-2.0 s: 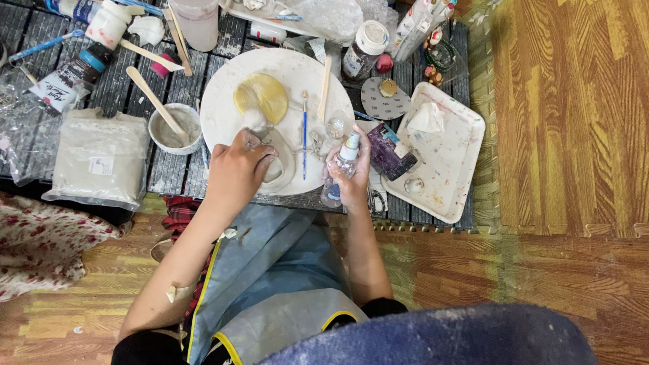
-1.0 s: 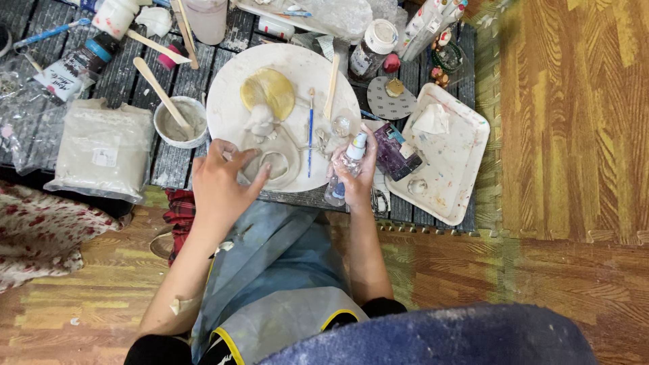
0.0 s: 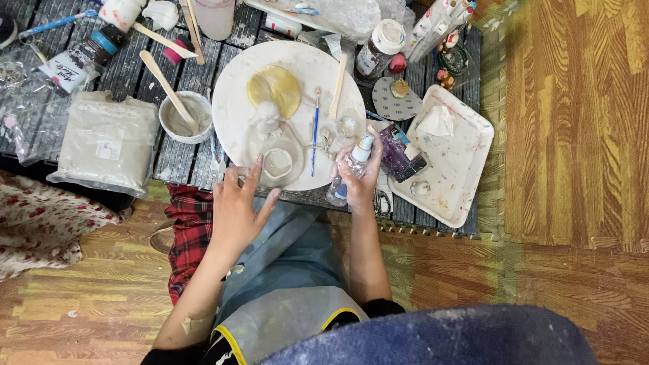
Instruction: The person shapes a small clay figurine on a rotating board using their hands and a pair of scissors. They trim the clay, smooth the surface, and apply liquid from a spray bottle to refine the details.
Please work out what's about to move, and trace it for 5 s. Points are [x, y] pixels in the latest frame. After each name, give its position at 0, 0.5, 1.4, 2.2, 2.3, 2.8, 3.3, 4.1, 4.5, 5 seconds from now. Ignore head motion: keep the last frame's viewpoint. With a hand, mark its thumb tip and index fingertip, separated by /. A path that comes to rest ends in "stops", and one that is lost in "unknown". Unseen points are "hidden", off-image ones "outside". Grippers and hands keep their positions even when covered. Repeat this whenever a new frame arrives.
clear spray bottle: [351, 170] [351, 172] [350, 172] [349, 171] [349, 172] [348, 171] [351, 171] [349, 170] [325, 184] [295, 184]
gray clay figurine with ring base: [273, 146] [273, 146] [273, 146] [273, 146] [273, 146] [273, 146] [273, 146] [273, 146] [258, 128] [251, 113]
left hand: [276, 194]/[259, 159] [273, 201]/[260, 177] [274, 194]/[262, 165] [289, 198]/[284, 173] [282, 199]/[280, 173] [294, 179]/[266, 140] [282, 177]/[257, 142] [283, 183]/[276, 168] [262, 172]/[251, 159] [250, 157]/[245, 140]
right hand: [340, 163]/[372, 127] [340, 165]/[372, 130] [340, 166]/[372, 130] [338, 166]/[371, 130] [338, 166]/[371, 130] [338, 166]/[370, 129] [340, 166]/[371, 129] [339, 166]/[368, 129] [307, 185]/[329, 152] [275, 182]/[283, 138]

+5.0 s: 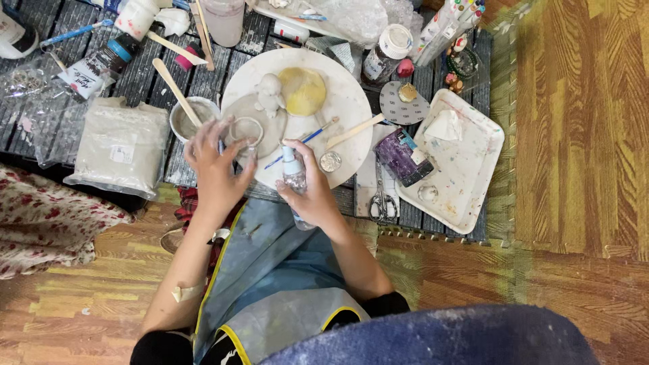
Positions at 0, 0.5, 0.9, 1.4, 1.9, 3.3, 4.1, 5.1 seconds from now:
clear spray bottle: [296, 185] [295, 186] [294, 185] [296, 184] [367, 131] [332, 53] stops
gray clay figurine with ring base: [256, 116] [256, 117] [254, 117] [254, 115] [271, 150] stops
round yellow sponge: [302, 90] [302, 90] [302, 90] [302, 90] [302, 90] [302, 90] [302, 90] [286, 97]
left hand: [254, 158]/[249, 142] [256, 151]/[249, 142] [262, 143]/[253, 136] [253, 153]/[242, 137] [275, 197]/[228, 153] [276, 200]/[259, 171] [282, 200]/[257, 163] [281, 199]/[254, 163]
right hand: [278, 183]/[286, 140] [276, 185]/[287, 144] [277, 185]/[286, 144] [279, 185]/[288, 144] [363, 122]/[386, 96] [289, 192]/[301, 162] [308, 177]/[296, 160] [296, 90]/[307, 72]

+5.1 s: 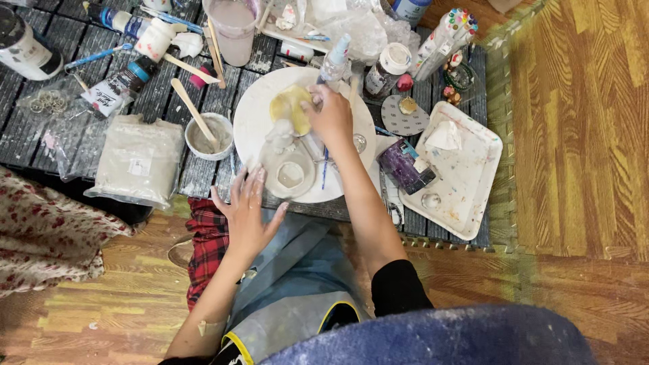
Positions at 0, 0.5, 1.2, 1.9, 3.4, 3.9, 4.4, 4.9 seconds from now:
gray clay figurine with ring base: [287, 160] [287, 160] [287, 160] [278, 149] [271, 137] [272, 135] [274, 137] [279, 150]
round yellow sponge: [292, 107] [325, 155] [327, 172] [305, 163] [321, 160] [301, 150] [306, 164] [316, 172]
left hand: [286, 205]/[261, 171] [298, 196]/[284, 169] [290, 199]/[272, 173] [291, 181]/[264, 148] [276, 174]/[258, 139] [276, 170]/[271, 156] [276, 174]/[274, 159] [294, 190]/[289, 171]
right hand: [300, 103]/[311, 87] [354, 151]/[356, 139] [322, 172]/[324, 161] [298, 161]/[304, 143] [305, 158]/[312, 149] [288, 149]/[295, 136] [291, 160]/[298, 147] [303, 167]/[308, 162]

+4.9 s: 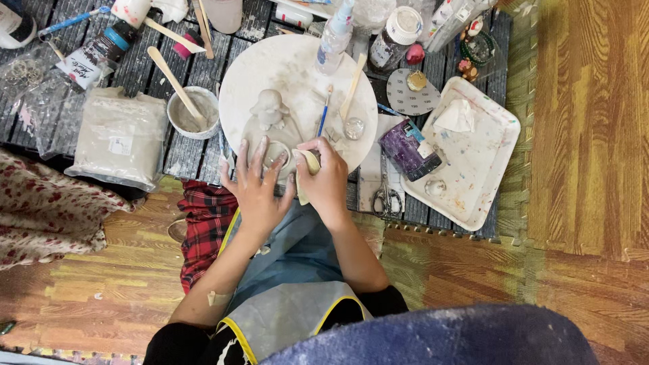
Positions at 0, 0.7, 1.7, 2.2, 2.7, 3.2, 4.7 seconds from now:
gray clay figurine with ring base: [272, 136] [273, 138] [269, 127] [266, 127] [276, 129] [279, 135] [285, 146]
round yellow sponge: [307, 168] [304, 169] [323, 167] [320, 167] [344, 157] [334, 154] [342, 152]
left hand: [290, 178]/[284, 158] [292, 184]/[286, 162] [287, 152]/[268, 124] [278, 169]/[266, 159] [266, 177]/[252, 164] [290, 183]/[270, 152] [282, 199]/[268, 175]
right hand: [299, 155]/[304, 149] [297, 157]/[305, 145] [311, 152]/[321, 143] [310, 154]/[320, 145] [345, 138]/[348, 133] [352, 139]/[351, 131] [361, 138]/[364, 127]

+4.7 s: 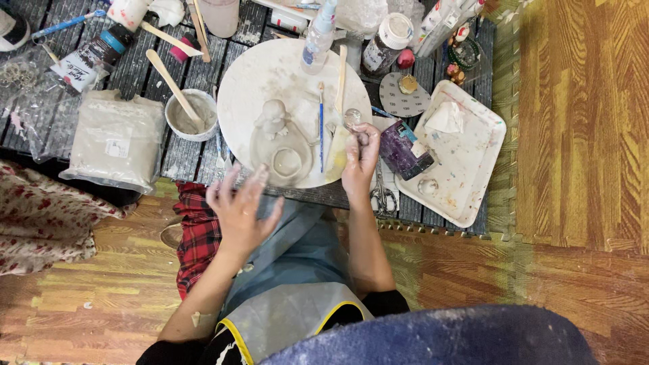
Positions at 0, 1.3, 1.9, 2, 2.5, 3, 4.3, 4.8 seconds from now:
round yellow sponge: [338, 151] [236, 83] [223, 75] stops
thin blue paintbrush: [321, 126] [321, 126] [321, 126] [321, 126] [331, 130] [330, 138] [339, 149] [324, 122]
left hand: [279, 198]/[266, 173] [219, 83]/[214, 61] [223, 103]/[220, 85] [221, 109]/[218, 91] [242, 161]/[237, 146] [256, 174]/[252, 159] [260, 179]/[257, 164] [269, 184]/[260, 158]
right hand: [356, 137]/[359, 126] [346, 136]/[338, 120] [337, 138]/[334, 126] [329, 147]/[323, 132] [330, 137]/[324, 121] [329, 114]/[329, 94] [320, 101]/[318, 90] [307, 170]/[305, 140]

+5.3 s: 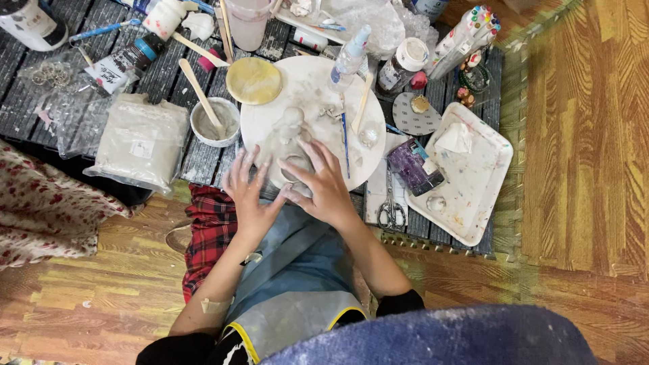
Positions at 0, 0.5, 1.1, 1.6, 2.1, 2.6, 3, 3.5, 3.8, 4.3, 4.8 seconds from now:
small metal tealight cup: [368, 137] [368, 137] [368, 137] [368, 137] [368, 137] [368, 137] [368, 137] [368, 137] [371, 136] [294, 164] [294, 164]
left hand: [288, 188]/[271, 159] [289, 189]/[273, 161] [287, 191]/[280, 167] [287, 190]/[280, 168] [296, 195]/[283, 165] [301, 197]/[285, 168] [313, 195]/[304, 172] [306, 195]/[300, 178] [294, 196]/[283, 175] [293, 190]/[275, 159] [293, 192]/[280, 164]
right hand: [284, 192]/[283, 162] [291, 197]/[287, 177] [281, 194]/[286, 165] [289, 187]/[286, 172] [319, 182]/[313, 165] [309, 196]/[315, 171] [314, 200]/[315, 179] [324, 197]/[321, 185] [367, 150]/[370, 140] [302, 179]/[301, 169] [307, 180]/[302, 170]

